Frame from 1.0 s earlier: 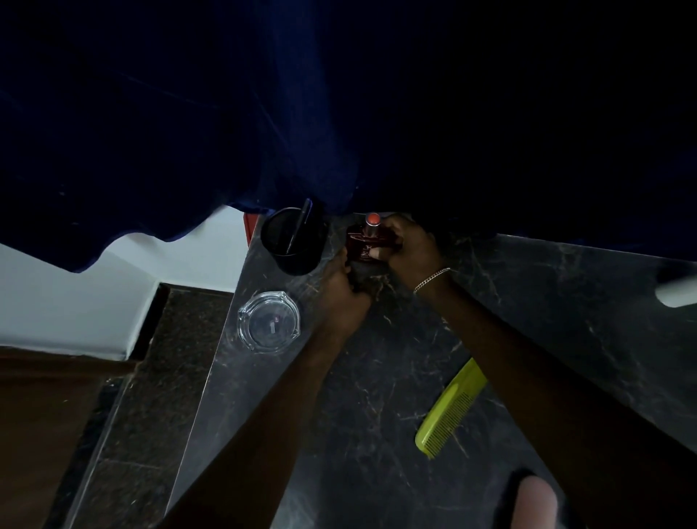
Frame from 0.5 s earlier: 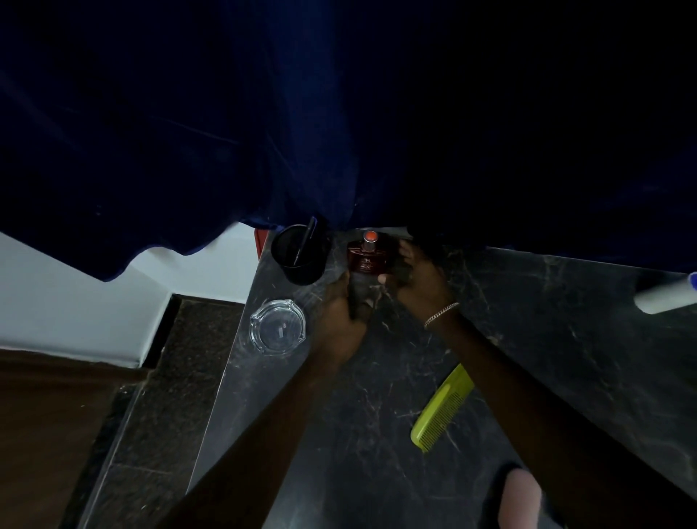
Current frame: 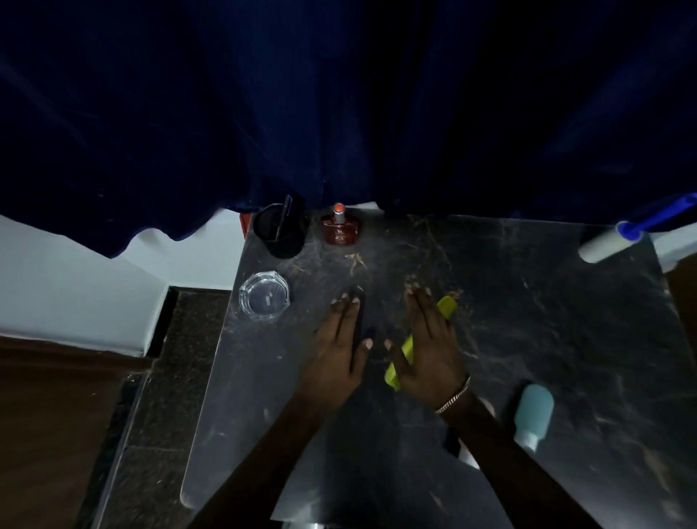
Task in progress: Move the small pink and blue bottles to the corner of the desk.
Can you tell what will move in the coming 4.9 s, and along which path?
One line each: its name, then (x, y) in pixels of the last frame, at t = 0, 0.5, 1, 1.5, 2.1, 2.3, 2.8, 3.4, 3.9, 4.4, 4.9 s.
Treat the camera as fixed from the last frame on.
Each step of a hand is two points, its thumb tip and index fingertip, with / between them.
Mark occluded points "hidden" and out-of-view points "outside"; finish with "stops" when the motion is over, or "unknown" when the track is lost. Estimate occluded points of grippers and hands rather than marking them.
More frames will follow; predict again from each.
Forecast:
small pink bottle: (477, 431) (477, 431) (477, 426) (410, 353) (336, 265) stops
left hand: (365, 337)/(350, 299) (457, 439)/(440, 393) (470, 438)/(468, 431) (403, 374)/(402, 361) (324, 281)/(324, 265) (322, 279)/(319, 264) (320, 276)/(317, 263) (338, 334)/(322, 301) (400, 391)/(385, 345) (521, 433)/(498, 386) (534, 428)/(529, 410)
right hand: (388, 341)/(412, 291) (492, 440)/(502, 401) (487, 441)/(490, 433) (401, 370)/(412, 360) (343, 276)/(346, 265) (342, 274)/(344, 264) (341, 273)/(345, 262) (351, 344)/(374, 304) (427, 396)/(454, 352) (547, 436)/(572, 405) (540, 431)/(545, 423)

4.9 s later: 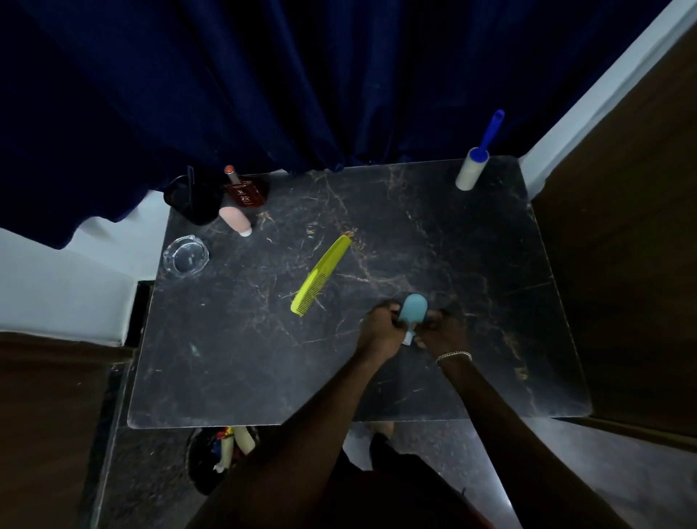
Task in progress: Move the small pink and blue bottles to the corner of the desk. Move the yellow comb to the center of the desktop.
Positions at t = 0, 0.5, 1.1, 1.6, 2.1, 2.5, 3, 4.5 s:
small blue bottle: (412, 316) (353, 295) (245, 259) (226, 253) stops
yellow comb: (320, 274) (320, 274) (320, 274) (320, 274) (320, 274) (320, 274) (322, 272) (289, 225)
left hand: (403, 323)/(403, 312) (346, 313)/(342, 304) (239, 273)/(231, 262) (218, 266)/(215, 252) (217, 270)/(218, 257) (230, 288)/(226, 289) (309, 301)/(305, 281) (288, 248)/(284, 243)
right hand: (411, 326)/(421, 322) (361, 312)/(362, 302) (249, 270)/(257, 260) (238, 259)/(238, 252) (235, 262)/(238, 254) (270, 279)/(275, 267) (337, 290)/(324, 288) (286, 250)/(286, 237)

